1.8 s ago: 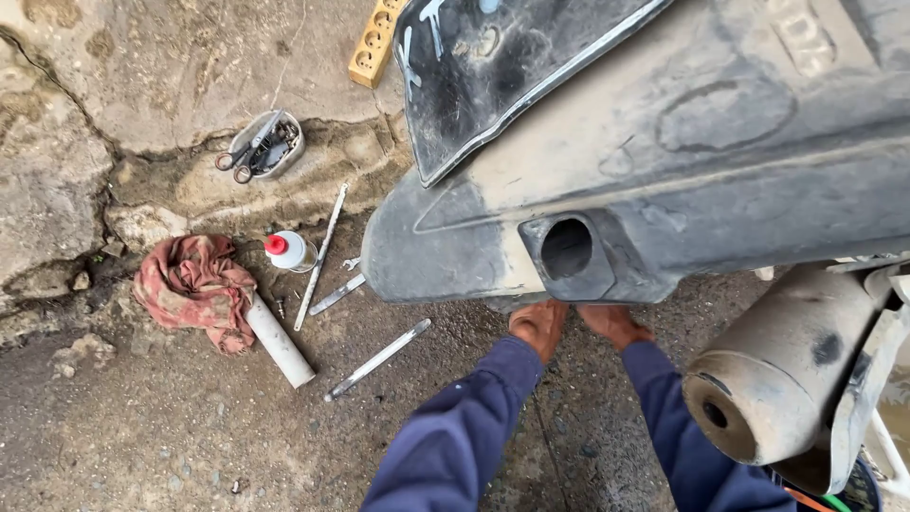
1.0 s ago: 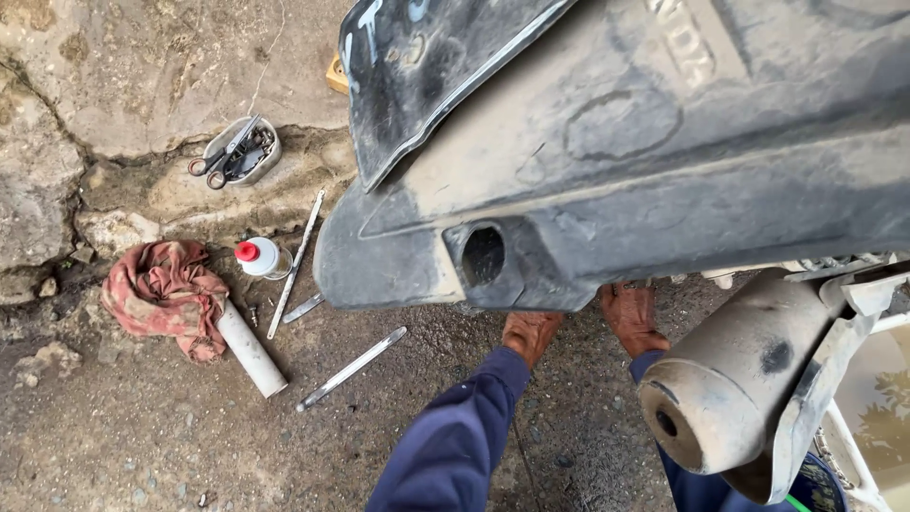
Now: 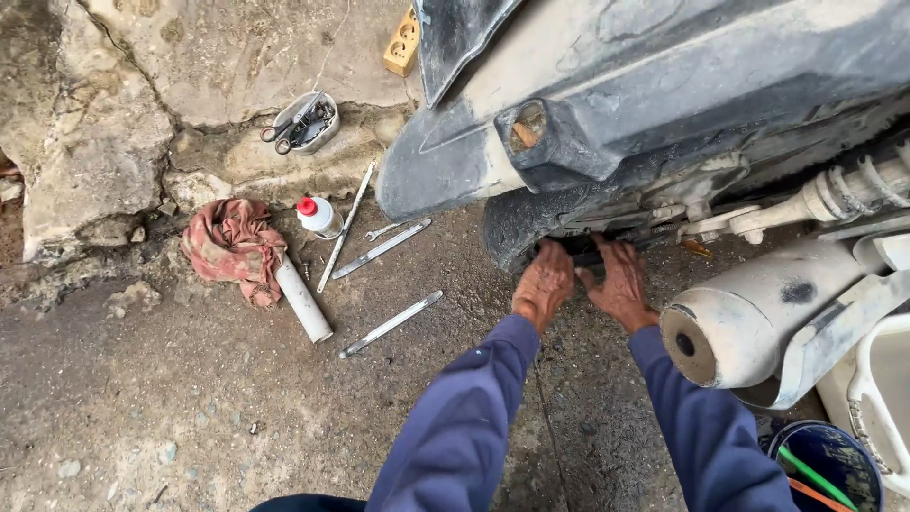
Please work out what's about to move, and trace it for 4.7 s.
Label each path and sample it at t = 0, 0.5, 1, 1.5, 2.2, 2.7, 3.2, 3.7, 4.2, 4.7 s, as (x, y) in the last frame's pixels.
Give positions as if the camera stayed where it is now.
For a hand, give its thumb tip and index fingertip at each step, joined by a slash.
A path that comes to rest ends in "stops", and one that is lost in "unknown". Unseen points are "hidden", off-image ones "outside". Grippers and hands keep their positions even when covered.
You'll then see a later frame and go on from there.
motorcycle rear wheel with black tire: (597, 220) (619, 214) (633, 208) (640, 203) (680, 172) (677, 165) (659, 171) (648, 167) (676, 158) (663, 162)
left hand: (544, 280)/(553, 257) (567, 281)/(580, 261) (529, 282)/(587, 257) (521, 282)/(563, 261) (526, 274)/(527, 249) (472, 285)/(531, 229) (493, 271)/(521, 248) (539, 301)/(547, 257) (482, 271)/(549, 219) (453, 220)/(503, 228)
right hand: (580, 271)/(597, 230) (588, 277)/(598, 239) (585, 282)/(594, 237) (573, 270)/(585, 242) (543, 278)/(553, 247) (526, 282)/(545, 250) (527, 285)/(536, 248) (573, 279)/(591, 245) (524, 272)/(548, 243) (522, 276)/(541, 247)

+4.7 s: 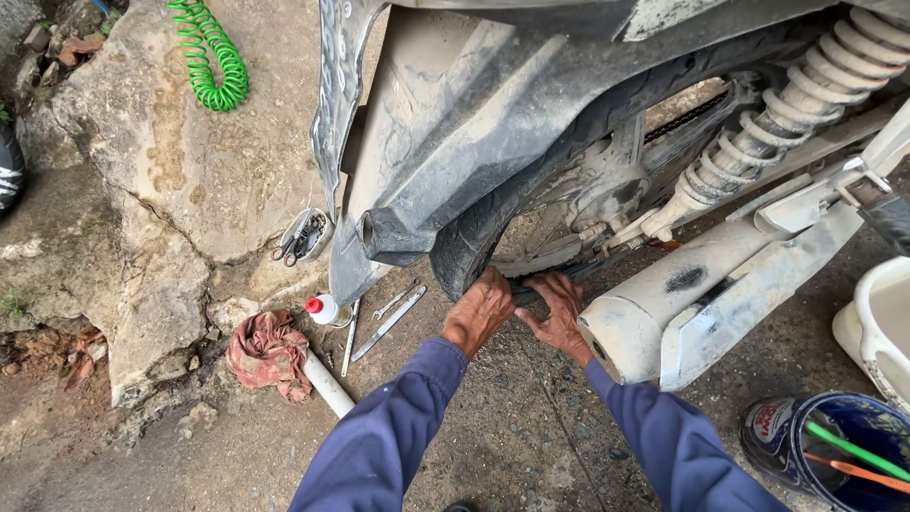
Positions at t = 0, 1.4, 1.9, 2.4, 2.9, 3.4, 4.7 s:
motorcycle rear wheel with black tire: (604, 178) (604, 180) (597, 179) (595, 184) (591, 183) (583, 180) (554, 172)
left hand: (438, 279)/(477, 276) (445, 324)/(491, 263) (438, 338)/(486, 267) (454, 331)/(490, 255) (451, 331)/(487, 255) (457, 314)/(496, 235) (461, 257)/(417, 229)
right hand: (515, 313)/(526, 282) (504, 319)/(518, 284) (508, 322)/(521, 281) (504, 311)/(509, 285) (498, 319)/(516, 277) (471, 306)/(484, 275) (528, 345)/(525, 310)

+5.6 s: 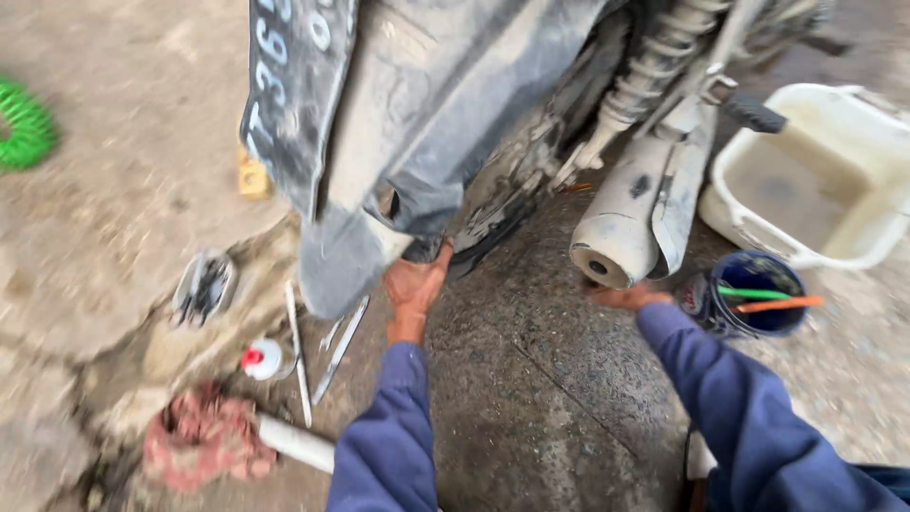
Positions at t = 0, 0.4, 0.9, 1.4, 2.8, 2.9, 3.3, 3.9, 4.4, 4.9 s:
motorcycle rear wheel with black tire: (512, 171) (516, 182) (494, 147) (512, 168) (522, 168) (506, 165) (507, 153) (514, 167) (523, 158) (524, 152)
green-handled brush: (751, 294) (749, 290) (760, 278) (727, 273) (508, 271) (548, 280) (736, 273) (761, 271) (512, 255) (508, 264)
left hand: (450, 242)/(410, 225) (451, 248)/(409, 223) (432, 249)/(401, 236) (449, 209)/(424, 190) (443, 273)/(413, 271) (440, 263)/(395, 250) (444, 235)/(410, 209) (447, 266)/(408, 247) (444, 268)/(422, 251) (447, 223)/(424, 197)
right hand: (595, 295)/(597, 286) (754, 267)/(749, 273) (717, 268)/(723, 278) (714, 276)/(730, 282) (498, 278)/(494, 269) (554, 294)/(574, 272) (730, 273)/(729, 275) (718, 278)/(719, 280) (484, 250)/(481, 239) (486, 261)/(486, 249)

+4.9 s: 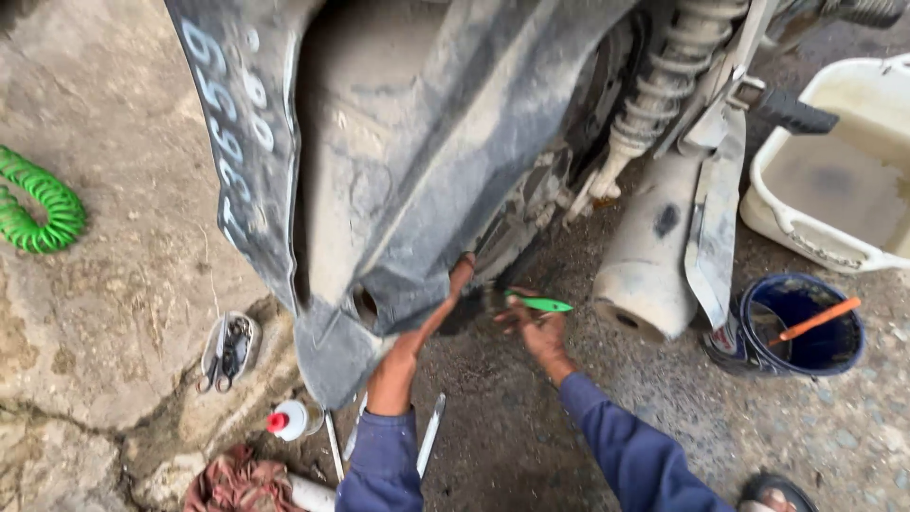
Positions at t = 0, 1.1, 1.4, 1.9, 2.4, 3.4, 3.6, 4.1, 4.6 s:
motorcycle rear wheel with black tire: (533, 192) (506, 189) (516, 190) (516, 206) (540, 200) (542, 200) (539, 215) (509, 200) (505, 199)
green-handled brush: (533, 303) (783, 299) (796, 295) (577, 295) (519, 317) (551, 286) (525, 322) (761, 278) (749, 283)
left hand: (459, 278)/(434, 249) (459, 319)/(396, 302) (461, 314)/(437, 297) (459, 311)/(434, 307) (463, 291)/(432, 267) (468, 308)/(433, 275) (474, 323)/(438, 298) (460, 309)/(432, 293) (459, 311)/(399, 284)
right hand: (510, 300)/(508, 287) (772, 301)/(787, 301) (773, 302)/(798, 305) (563, 299)/(562, 289) (492, 321)/(490, 316) (520, 285)/(520, 283) (501, 315)/(499, 310) (706, 280)/(711, 286) (747, 275)/(749, 277)

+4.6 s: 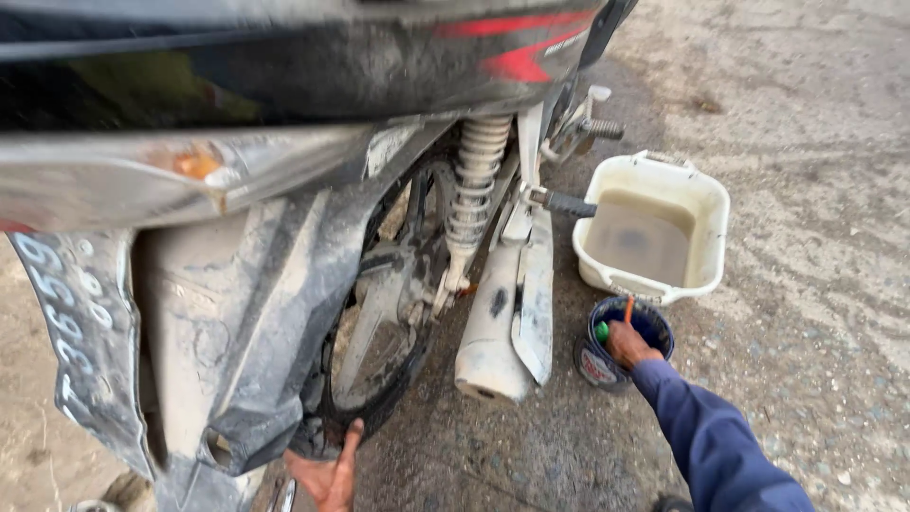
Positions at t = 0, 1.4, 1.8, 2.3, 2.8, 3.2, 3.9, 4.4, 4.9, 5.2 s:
motorcycle rear wheel with black tire: (384, 306) (415, 314) (414, 315) (408, 315) (406, 320) (409, 319) (408, 324) (397, 293) (389, 377) (389, 377)
green-handled brush: (603, 333) (431, 372) (425, 395) (425, 382) (434, 364) (422, 388) (451, 338) (624, 310) (608, 344) (608, 344)
left hand: (358, 426)/(290, 414) (373, 430)/(332, 398) (368, 420)/(324, 408) (372, 413)/(325, 399) (355, 413)/(330, 401) (364, 409)/(286, 411) (368, 409)/(289, 403) (351, 402)/(289, 413) (298, 466)/(279, 458) outside
right hand: (599, 327)/(602, 328) (415, 383)/(418, 377) (404, 407)/(400, 397) (408, 394)/(404, 390) (413, 371)/(415, 369) (404, 395)/(400, 392) (428, 345)/(426, 343) (625, 330)/(638, 324) (500, 422)/(500, 414) outside

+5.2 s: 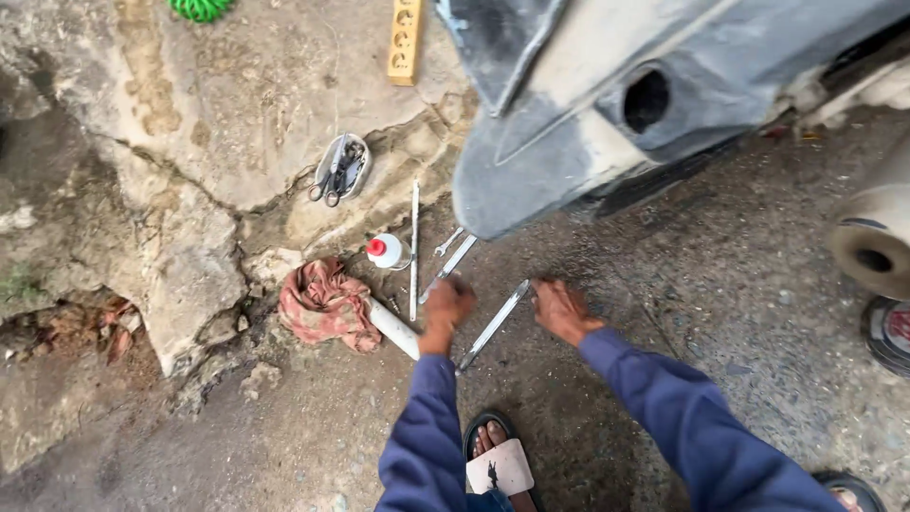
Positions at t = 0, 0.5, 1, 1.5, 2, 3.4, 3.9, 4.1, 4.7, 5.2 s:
motorcycle rear wheel with black tire: (682, 164) (682, 164) (682, 164) (682, 164) (682, 164) (682, 164) (687, 76) (685, 78) (684, 77) (697, 88)
flat metal tire lever: (493, 326) (493, 320) (514, 297) (558, 317) (552, 352) stops
flat metal tire lever: (454, 262) (454, 262) (454, 262) (454, 262) (474, 262) hidden outside outside (711, 176) (682, 219)
left hand: (470, 282)/(465, 285) (482, 334)/(479, 326) (462, 295)/(483, 305) (467, 288)/(447, 268) (453, 295)/(448, 288) (629, 233)/(590, 248) (610, 200)/(534, 168) (612, 204)/(532, 167) (604, 214)/(545, 178) (594, 224)/(530, 191)
right hand: (538, 303)/(536, 289) (505, 331)/(494, 320) (555, 303)/(548, 294) (569, 318)/(581, 339) (543, 316)/(536, 289) outside outside (783, 325)/(778, 320) (646, 207)/(650, 193) (598, 252)/(588, 254)

